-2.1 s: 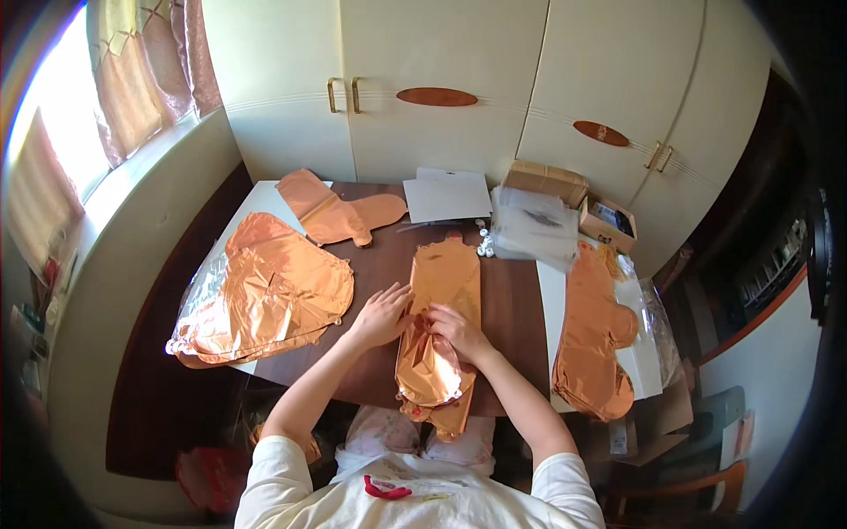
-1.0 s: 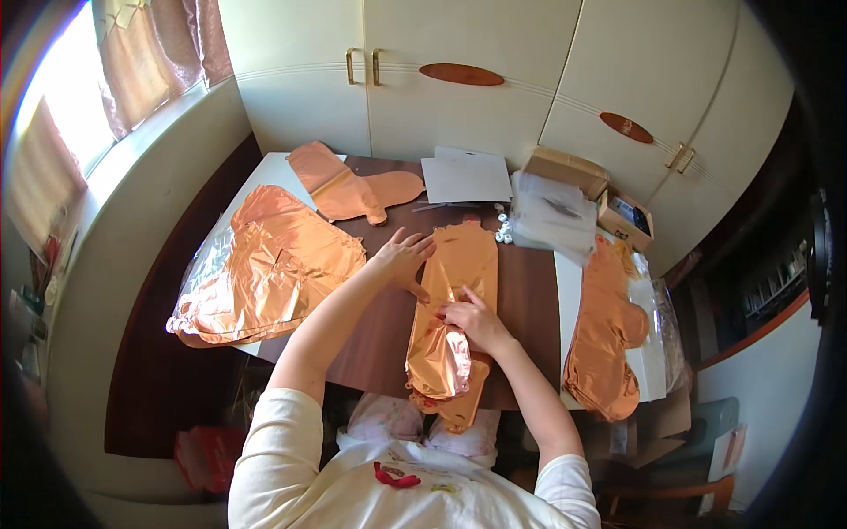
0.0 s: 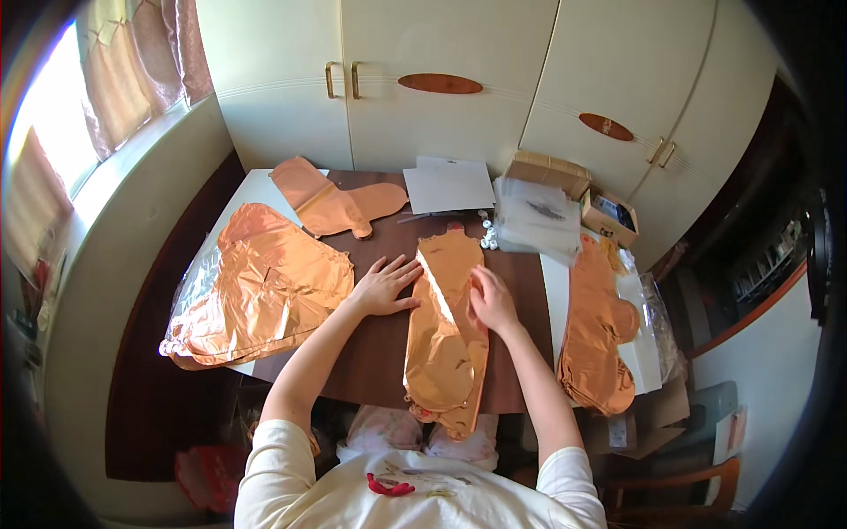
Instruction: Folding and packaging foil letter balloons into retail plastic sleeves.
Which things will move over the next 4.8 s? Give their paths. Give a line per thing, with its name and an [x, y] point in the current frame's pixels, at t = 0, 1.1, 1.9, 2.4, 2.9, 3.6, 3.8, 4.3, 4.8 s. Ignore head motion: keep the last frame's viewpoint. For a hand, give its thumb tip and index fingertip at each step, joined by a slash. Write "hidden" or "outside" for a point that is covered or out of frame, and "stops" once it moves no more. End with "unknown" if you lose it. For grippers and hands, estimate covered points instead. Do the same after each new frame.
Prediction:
left hand: [419, 303]/[419, 265] [420, 304]/[423, 266] [420, 311]/[421, 266] [415, 355]/[421, 295] [412, 371]/[420, 299] [426, 285]/[415, 247] [432, 307]/[431, 266] [437, 346]/[442, 304] [440, 348]/[445, 305]
right hand: [473, 289]/[474, 270] [428, 348]/[418, 319] [430, 357]/[420, 344] [432, 356]/[423, 347] [429, 362]/[421, 345] [431, 362]/[421, 342] [438, 349]/[427, 330] [471, 326]/[466, 307] [467, 326]/[460, 309]

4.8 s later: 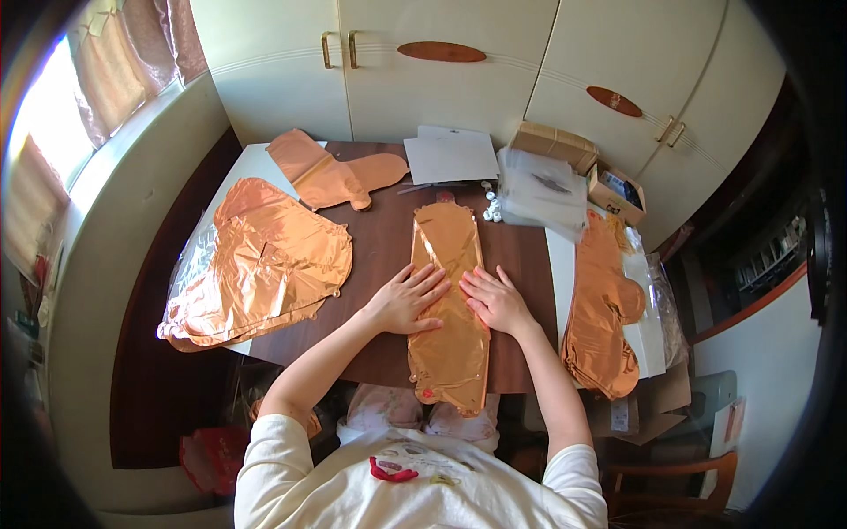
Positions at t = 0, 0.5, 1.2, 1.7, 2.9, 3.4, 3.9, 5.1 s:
rose-gold foil letter balloon: [449, 299] [448, 300] [447, 299] [447, 298] [446, 302] [445, 294] [449, 301] [443, 335]
white cardboard backing card: [450, 159] [450, 159] [450, 159] [450, 159] [450, 159] [450, 159] [450, 159] [442, 289]
left hand: [441, 324]/[446, 279] [440, 326]/[452, 287] [441, 327]/[454, 295] [441, 330]/[454, 296] [477, 297]/[480, 275] [471, 258]/[473, 230] [462, 221]/[466, 204] [401, 328]/[418, 309]
right hand: [469, 301]/[462, 284] [465, 301]/[459, 283] [466, 282]/[464, 260] [467, 240]/[469, 222] [474, 325]/[474, 301] [475, 328]/[473, 307] [479, 341]/[476, 317] [494, 356]/[492, 338]

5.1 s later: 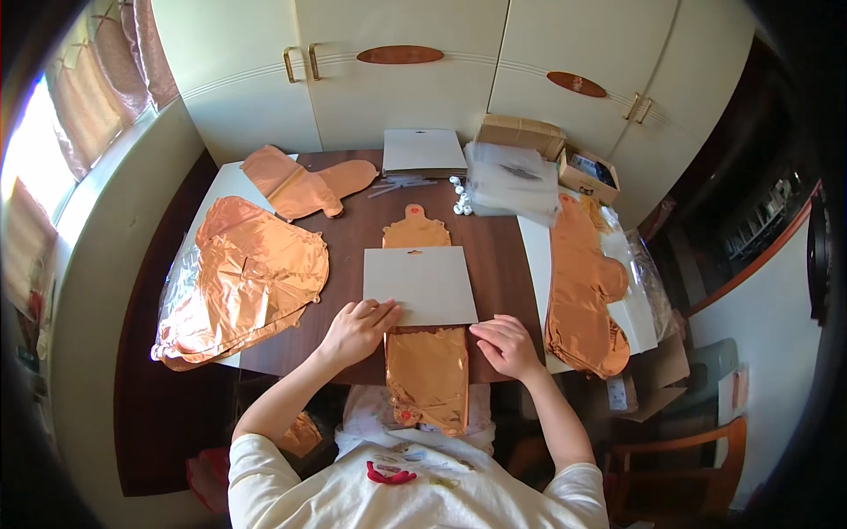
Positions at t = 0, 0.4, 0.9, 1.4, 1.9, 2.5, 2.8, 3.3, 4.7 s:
rose-gold foil letter balloon: [425, 331] [426, 336] [424, 342] [425, 352] [428, 372] [423, 312] stops
white cardboard backing card: [418, 286] [420, 290] [420, 295] [420, 304] [421, 318] [421, 318] [421, 318] [420, 315] [418, 322]
left hand: [383, 327]/[397, 307] [386, 338]/[395, 319] [392, 366]/[392, 329] [379, 392]/[394, 342] [386, 375]/[394, 356] [392, 344]/[385, 342] [393, 339]/[385, 340] [394, 334]/[384, 336] [450, 409]/[448, 356]
right hand: [478, 347]/[473, 329] [466, 350]/[458, 325] [479, 354]/[460, 330] [475, 385]/[459, 344] [466, 368]/[461, 352] [454, 340]/[464, 317] [456, 338]/[463, 313] [455, 337]/[459, 310] [450, 364]/[471, 320]

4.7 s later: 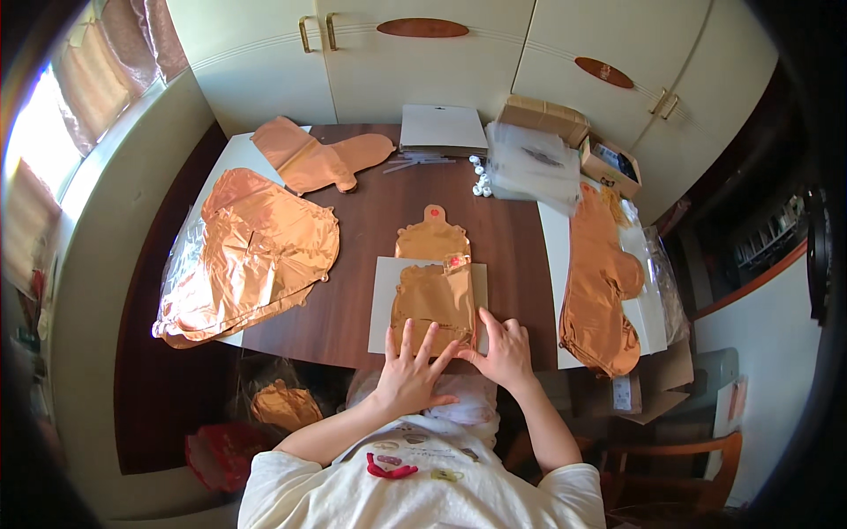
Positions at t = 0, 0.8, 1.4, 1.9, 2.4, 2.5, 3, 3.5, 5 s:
rose-gold foil letter balloon: [434, 294] [433, 294] [431, 293] [431, 294] [432, 294] [433, 293] [436, 292] [432, 291] [432, 277]
white cardboard backing card: [429, 304] [429, 304] [429, 304] [429, 304] [429, 304] [429, 304] [431, 304] [518, 230] [428, 356]
left hand: [456, 399]/[458, 344] [460, 398]/[457, 340] [458, 399]/[456, 340] [456, 400]/[453, 339] [456, 402]/[452, 340] [456, 402]/[452, 340] [459, 399]/[454, 337] [459, 398]/[456, 336] [458, 378]/[457, 342]
right hand: [459, 352]/[484, 308] [458, 294]/[477, 270] [457, 278]/[462, 266] [448, 302]/[449, 277] [456, 293]/[466, 261] [461, 282]/[471, 250] [481, 263]/[480, 255] [585, 225]/[582, 222] [463, 279]/[474, 263]

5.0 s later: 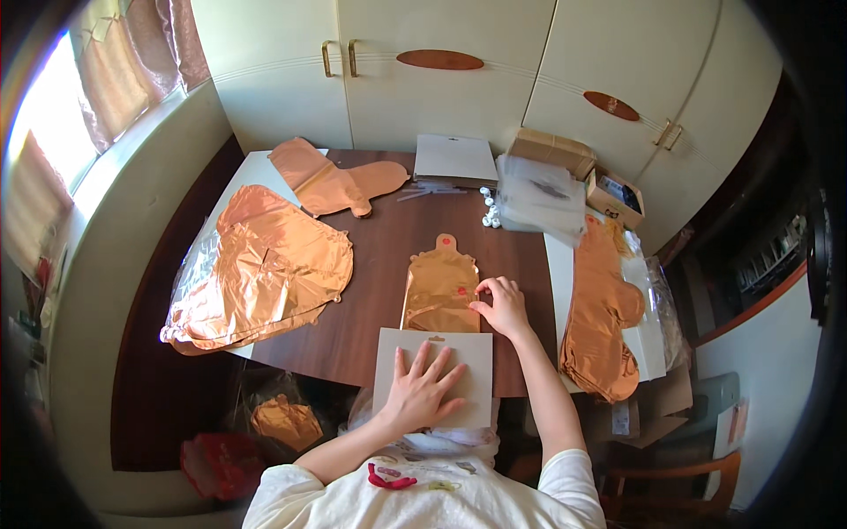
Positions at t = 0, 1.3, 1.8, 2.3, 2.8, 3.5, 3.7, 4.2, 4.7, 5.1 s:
rose-gold foil letter balloon: [441, 302] [443, 288] [447, 285] [439, 287] [438, 285] [439, 286] [429, 308] [443, 348] [440, 306] [441, 312]
white cardboard backing card: [434, 377] [438, 353] stops
left hand: [462, 400]/[463, 365] [467, 379]/[465, 341] [467, 380]/[463, 340] [467, 378]/[464, 340] [466, 377]/[464, 339] [465, 382]/[464, 343] [464, 383]/[461, 346] [428, 375]/[431, 350] [409, 325]/[408, 311] [402, 326]/[402, 320]
right hand: [471, 305]/[482, 290] [474, 286]/[475, 266] [410, 304]/[405, 289] [442, 265]/[448, 246] [457, 298]/[471, 237] [460, 301]/[464, 285] [469, 317]/[463, 312] [469, 346]/[462, 333] [467, 324]/[470, 312] [469, 326]/[471, 316]

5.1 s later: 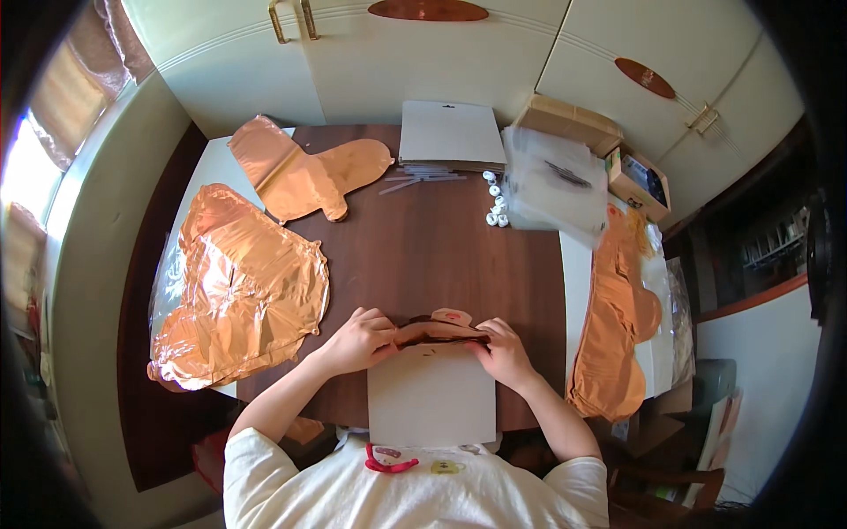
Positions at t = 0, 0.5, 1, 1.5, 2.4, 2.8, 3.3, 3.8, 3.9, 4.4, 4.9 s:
rose-gold foil letter balloon: [437, 331] [440, 384] [436, 385] [442, 382] [433, 378] [435, 378] [436, 376] [438, 374] [438, 373] [441, 348] [438, 354]
white cardboard backing card: [431, 394] [431, 394] [431, 394] [431, 398] [429, 399] [429, 398] [430, 398] [431, 395] [431, 396] [431, 381] [483, 430]
left hand: [393, 349]/[393, 343] [386, 368]/[399, 353] [383, 365]/[399, 353] [451, 405]/[452, 342] [410, 398]/[397, 336] [451, 380]/[458, 333] [438, 368]/[461, 334] [441, 365]/[461, 334] [441, 366]/[462, 335] [446, 375]/[465, 322] [451, 378]/[469, 324]
right hand: [469, 345]/[472, 335] [473, 360]/[468, 350] [475, 364]/[467, 357] [476, 362]/[468, 357] [452, 400]/[470, 338] [452, 401]/[469, 332] [437, 416]/[447, 375] [449, 398]/[446, 391] [446, 408]/[442, 396] [449, 414]/[446, 403] [515, 453]/[512, 451]

